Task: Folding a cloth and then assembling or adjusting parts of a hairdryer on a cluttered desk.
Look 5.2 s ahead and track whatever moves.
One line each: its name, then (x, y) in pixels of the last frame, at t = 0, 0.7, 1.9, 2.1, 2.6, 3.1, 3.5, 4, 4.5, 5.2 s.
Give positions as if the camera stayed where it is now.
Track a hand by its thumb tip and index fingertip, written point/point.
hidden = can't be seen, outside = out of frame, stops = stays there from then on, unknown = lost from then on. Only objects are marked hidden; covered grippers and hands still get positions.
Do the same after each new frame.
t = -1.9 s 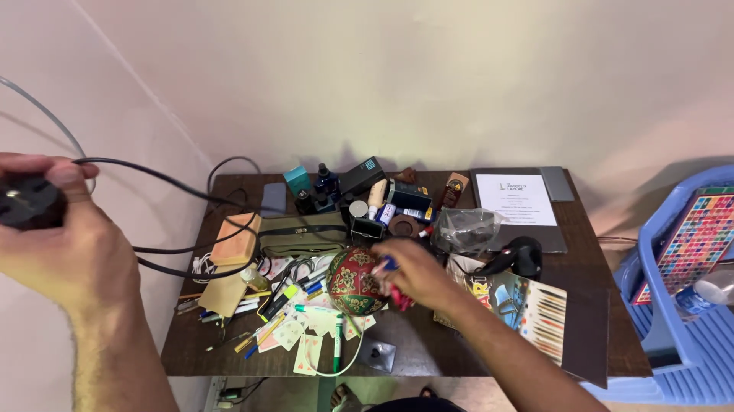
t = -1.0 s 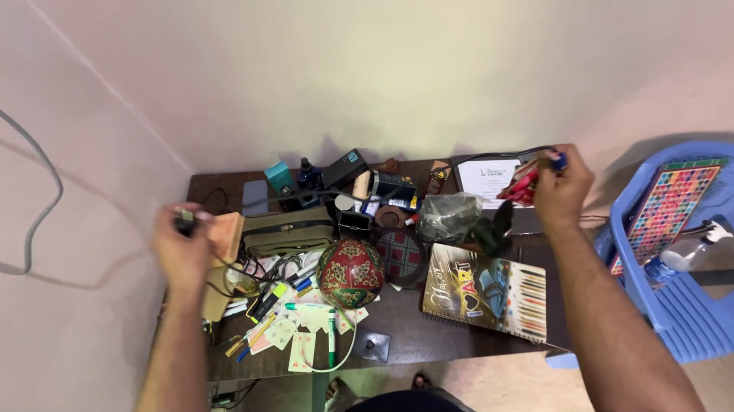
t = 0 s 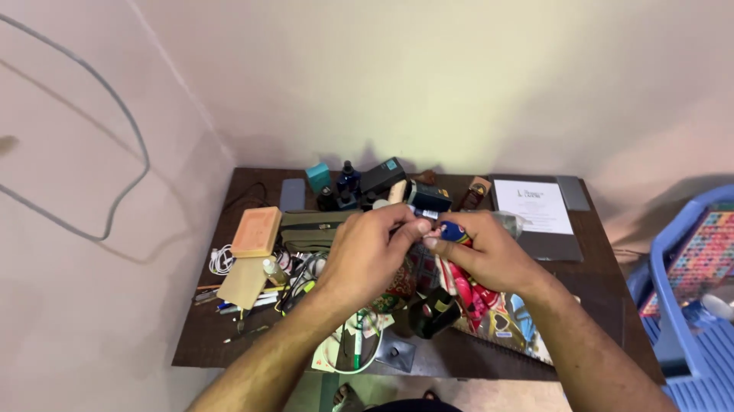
black hairdryer with cord: (434, 312) (407, 315) (407, 336) (405, 334) (390, 326) (378, 276) (388, 285) (400, 278) (387, 273) (369, 255)
red and blue patterned cloth: (462, 275) (433, 271) (419, 244) (432, 263) (444, 285) (446, 255) (430, 231) (472, 220) (421, 227) (398, 285)
left hand: (424, 226)/(420, 237) (345, 188)/(325, 173) (405, 301)/(396, 250) (415, 306)/(407, 250) (383, 284)/(423, 287) (362, 289)/(361, 259) (380, 306)/(368, 269) (396, 298)/(379, 265) (424, 312)/(373, 249) (385, 288)/(354, 245)
right hand: (432, 248)/(440, 253) (419, 216)/(413, 233) (392, 239)/(406, 227) (412, 224)/(419, 234) (427, 226)/(403, 236) (463, 207)/(450, 219) (452, 207)/(430, 218) (464, 199)/(457, 214) (429, 216)/(433, 202) (400, 269)/(395, 246)

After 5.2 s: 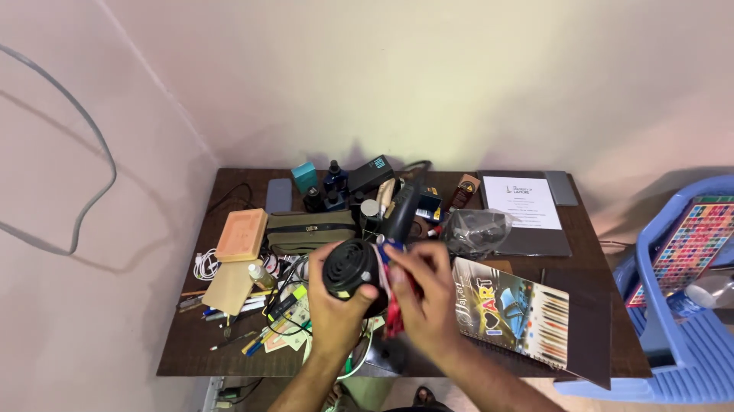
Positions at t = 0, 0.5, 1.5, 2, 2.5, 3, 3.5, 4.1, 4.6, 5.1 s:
black hairdryer with cord: (361, 261) (385, 263) (382, 283) (361, 254) (364, 272) (349, 279) (367, 316) (373, 259) (364, 275) (358, 270)
red and blue patterned cloth: (391, 292) (385, 273) (395, 262) (389, 299) (468, 294) (497, 319) stops
left hand: (378, 296)/(347, 249) (396, 309)/(372, 259) (422, 322)/(371, 256) (321, 264)/(363, 258) (333, 282)/(348, 273) (347, 312)/(315, 266) (363, 298)/(365, 263) (388, 273)/(350, 254) (388, 276)/(368, 258) (348, 254)/(316, 220)
right hand: (394, 274)/(389, 250) (384, 290)/(385, 280) (388, 267)/(384, 253) (380, 307)/(380, 302) (450, 256)/(462, 228) (433, 184)/(399, 187) (385, 242)/(390, 252) (391, 217)/(388, 239) (399, 212)/(384, 244) (415, 223)/(399, 242)

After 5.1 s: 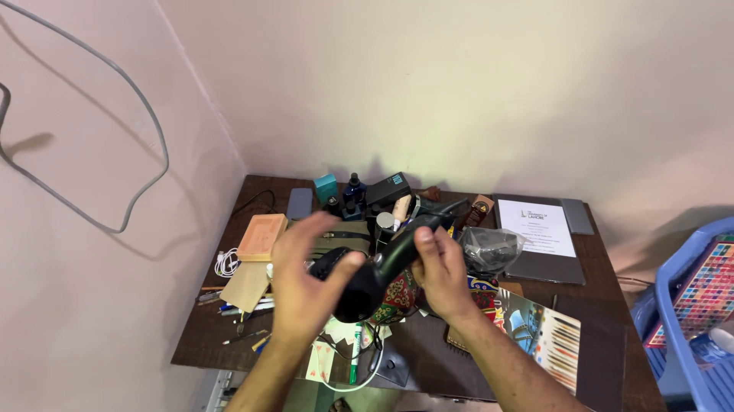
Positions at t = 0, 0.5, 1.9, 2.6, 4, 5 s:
black hairdryer with cord: (369, 275) (377, 277) (360, 258) (362, 260) (373, 267) (369, 255)
left hand: (361, 258)/(334, 224) (330, 268)/(368, 271) (352, 299)/(326, 239) (360, 295)/(334, 238) (343, 284)/(350, 246) (372, 299)/(329, 238)
right hand: (426, 235)/(410, 252) (443, 225)/(412, 216) (432, 229)/(413, 238) (434, 231)/(415, 235) (434, 245)/(417, 229) (429, 224)/(395, 240)

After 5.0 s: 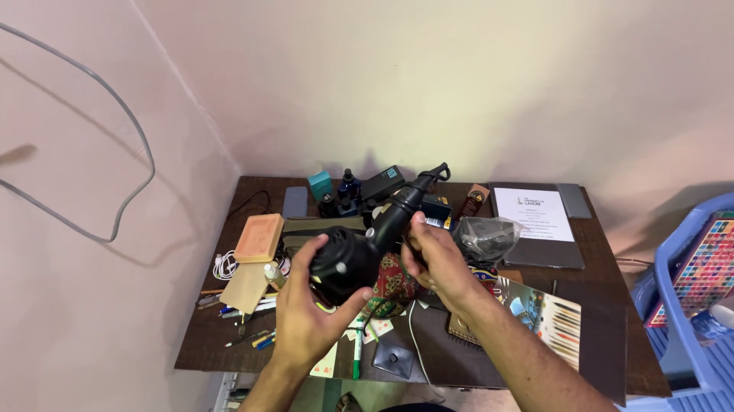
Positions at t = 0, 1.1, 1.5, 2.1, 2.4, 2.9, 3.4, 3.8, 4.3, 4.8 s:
black hairdryer with cord: (360, 252) (362, 255) (362, 259) (375, 264) (360, 288) (366, 251) (384, 253) (374, 267) (359, 262) (376, 273)
left hand: (366, 295)/(319, 237) (370, 308)/(331, 239) (339, 299)/(355, 265) (395, 284)/(379, 226) (360, 269)/(363, 236) (377, 271)/(354, 234) (380, 283)/(369, 240) (293, 270)/(375, 261) (371, 312)/(331, 249) (346, 328)/(308, 242)
right hand: (419, 217)/(387, 235) (409, 235)/(398, 238) (406, 236)/(395, 249) (397, 274)/(386, 257) (397, 262)/(401, 250) (384, 261)/(380, 270) (375, 275)/(382, 268) (418, 261)/(411, 243) (413, 248)/(401, 252) (423, 248)/(414, 255)

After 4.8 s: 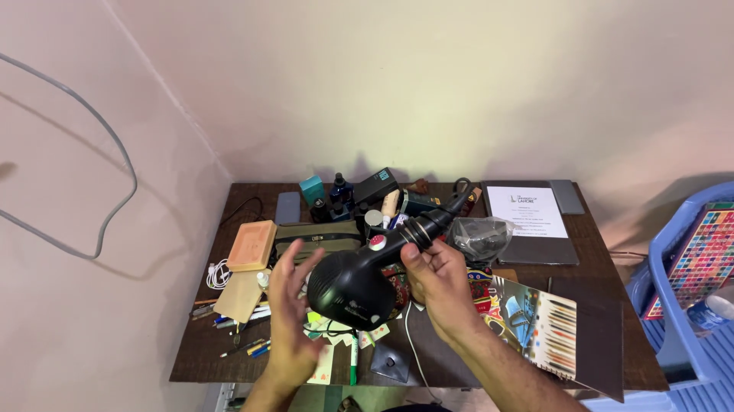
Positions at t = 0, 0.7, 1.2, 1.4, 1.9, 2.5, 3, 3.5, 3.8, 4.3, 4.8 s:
black hairdryer with cord: (365, 277) (362, 267) (365, 271) (357, 265) (370, 278) (365, 258) (368, 264) (348, 253) (355, 259) (378, 281) (351, 268)
left hand: (332, 336)/(293, 250) (366, 322)/(342, 252) (337, 315)/(336, 272) (369, 314)/(343, 263) (344, 305)/(357, 279) (378, 306)/(329, 246) (369, 311)/(345, 285) (358, 291)/(309, 237) (363, 291)/(306, 258) (342, 318)/(317, 263) (364, 300)/(316, 247)
right hand: (411, 250)/(403, 257) (410, 249)/(399, 261) (407, 267)/(401, 258) (408, 256)/(400, 257) (405, 248)/(398, 259) (407, 248)/(402, 263) (417, 250)/(405, 263) (403, 248)/(402, 270) (400, 254)/(384, 256) (418, 254)/(411, 264) (393, 248)/(389, 260)

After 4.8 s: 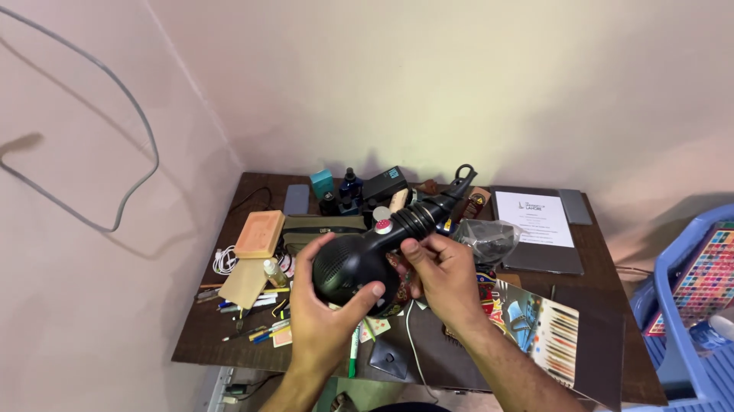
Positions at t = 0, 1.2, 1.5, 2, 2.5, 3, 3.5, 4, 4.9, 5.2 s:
black hairdryer with cord: (365, 261) (344, 253) (351, 257) (378, 266) (356, 259) (374, 264) (349, 256) (357, 286) (368, 270) (372, 285)
left hand: (377, 293)/(333, 238) (343, 281)/(302, 226) (365, 285)/(295, 245) (310, 296)/(341, 237) (349, 281)/(320, 231) (351, 302)/(373, 288) (349, 293)/(310, 223) (347, 311)/(353, 305) (351, 288)/(345, 261) (393, 316)/(360, 291)
right hand: (407, 245)/(401, 257) (388, 266)/(392, 267) (391, 264)/(388, 261) (413, 256)/(409, 250) (401, 265)/(391, 262) (410, 252)/(397, 276) (389, 274)/(392, 282) (411, 255)/(407, 261) (384, 274)/(386, 288) (394, 273)/(392, 280)

